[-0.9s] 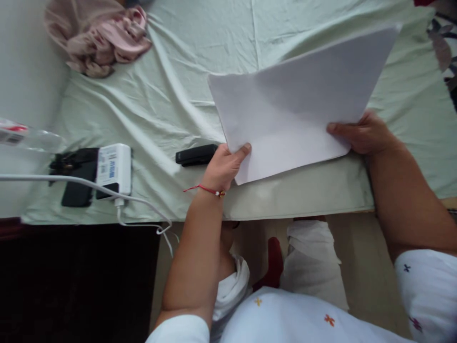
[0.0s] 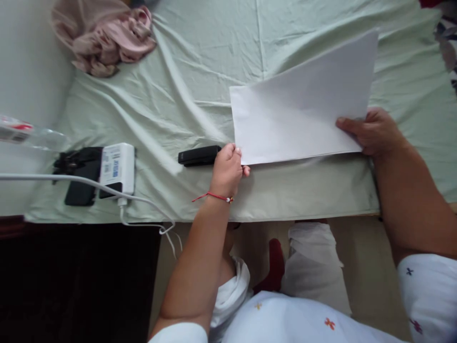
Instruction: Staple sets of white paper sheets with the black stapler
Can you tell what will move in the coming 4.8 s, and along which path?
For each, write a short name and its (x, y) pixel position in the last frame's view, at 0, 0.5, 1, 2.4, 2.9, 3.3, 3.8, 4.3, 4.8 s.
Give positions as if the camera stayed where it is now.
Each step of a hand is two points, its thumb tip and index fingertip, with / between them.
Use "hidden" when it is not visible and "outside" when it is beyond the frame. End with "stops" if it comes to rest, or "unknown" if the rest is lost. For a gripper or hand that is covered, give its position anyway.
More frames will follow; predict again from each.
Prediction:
stack of white paper sheets: (306, 110) (308, 107) (302, 114) (299, 116) (304, 108) (302, 110) (302, 109) (304, 97) (310, 96)
black stapler: (200, 155) (200, 155) (200, 155) (215, 154) (217, 153) (220, 155) (219, 157) (200, 157) (200, 157)
left hand: (239, 148)/(245, 152) (241, 146)/(245, 150) (240, 150)/(246, 153) (212, 144)/(218, 147) (218, 144)/(220, 146) (229, 146)/(225, 149) (232, 150)/(231, 152) (224, 145)/(219, 138) (245, 146)/(234, 142)

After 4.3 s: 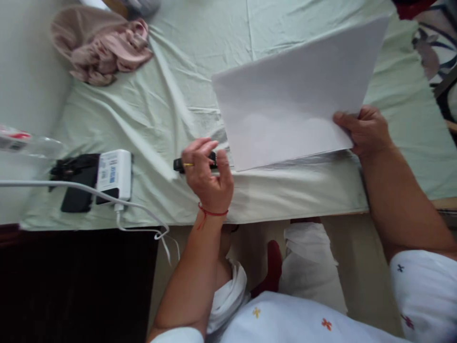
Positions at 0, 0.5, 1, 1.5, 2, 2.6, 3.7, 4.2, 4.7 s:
stack of white paper sheets: (294, 103) (299, 103) (292, 115) (295, 110) (296, 107) (296, 109) (293, 87) (298, 147) (293, 114)
left hand: (217, 150)/(214, 143) (239, 150)/(229, 147) (247, 144)/(238, 160) (256, 145)/(247, 155) (263, 154)/(252, 153) (245, 148)/(242, 154) (243, 143)/(229, 138) unknown
right hand: (327, 116)/(337, 116) (335, 115)/(345, 116) (329, 114)/(332, 111) (334, 114)/(332, 107) (335, 113)/(335, 107) (334, 114)/(335, 110) (332, 124)/(339, 107) (339, 126)/(343, 124) (350, 101)/(339, 113)

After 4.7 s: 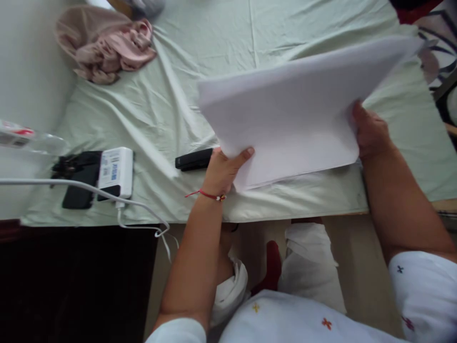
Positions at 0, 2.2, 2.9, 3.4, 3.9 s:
stack of white paper sheets: (294, 114) (295, 107) (313, 109) (300, 112) (299, 101)
right hand: (350, 102)/(340, 114) (325, 137)/(326, 122) unknown

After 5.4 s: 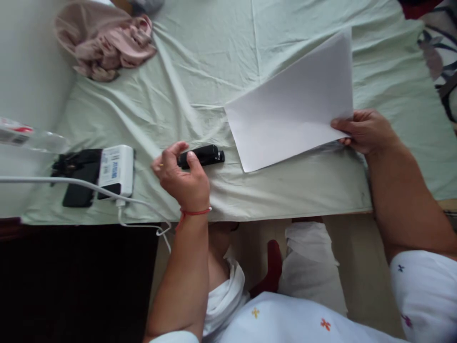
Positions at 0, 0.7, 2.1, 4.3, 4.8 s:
stack of white paper sheets: (296, 110) (294, 109) (292, 109) (296, 96) (291, 112)
black stapler: (201, 156) (217, 157) (212, 160) (207, 155) (207, 155)
left hand: (189, 153)/(190, 145) (224, 151)/(224, 147) (221, 153)/(221, 150) (244, 148)/(239, 150) (257, 151)/(248, 161)
right hand: (326, 125)/(337, 126) (322, 126)/(334, 126) (321, 126)/(332, 132) (342, 113)/(349, 117) (333, 112)/(339, 109)

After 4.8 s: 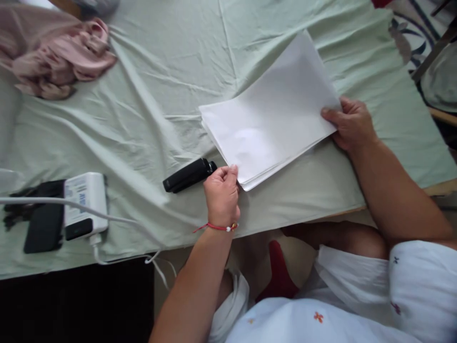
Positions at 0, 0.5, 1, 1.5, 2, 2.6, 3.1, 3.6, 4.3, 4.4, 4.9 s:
stack of white paper sheets: (273, 116) (276, 111) (279, 107) (278, 111) (277, 105) (278, 81) (293, 88) (299, 90) (290, 94) (297, 91) (275, 97)
left hand: (243, 161)/(234, 173) (245, 156)/(235, 175) (254, 156)/(241, 174) (240, 155)/(231, 172) (246, 153)/(237, 162) (226, 152)/(217, 150) (243, 157)/(231, 150) (246, 155)/(236, 152) (247, 153)/(238, 147) (247, 151)/(239, 146) (251, 158)/(242, 151)
right hand: (315, 111)/(322, 107) (318, 101)/(323, 101) (318, 103)/(325, 98) (321, 103)/(325, 100) (331, 101)/(331, 97) (329, 117)/(334, 94) (329, 115)/(335, 97) (318, 121)/(327, 105) (313, 126)/(324, 108) (312, 127)/(323, 109) (331, 110)/(331, 113)

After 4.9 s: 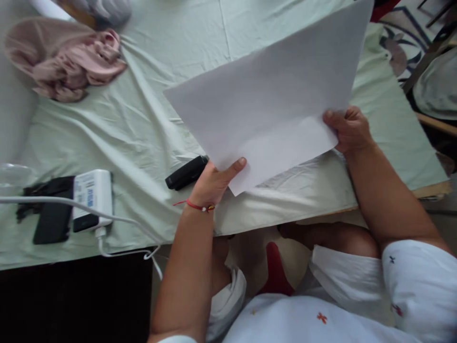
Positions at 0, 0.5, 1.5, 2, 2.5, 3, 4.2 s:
stack of white paper sheets: (271, 103) (295, 109) (268, 108) (280, 107) (280, 99) (269, 110) (269, 116)
black stapler: (187, 172) (187, 172) (187, 172) (187, 172) (194, 169) (199, 169) (207, 174)
left hand: (248, 158)/(240, 152) (249, 164)/(237, 154) (242, 148)/(238, 151) (215, 138)/(229, 160) (173, 149)/(187, 150) (194, 150)/(203, 159) (216, 157)/(216, 167)
right hand: (322, 115)/(324, 118) (311, 127)/(326, 111) (304, 124)/(316, 128) (308, 121)/(315, 123) (304, 116)/(319, 119) (296, 124)/(312, 126) (299, 128)/(308, 128)

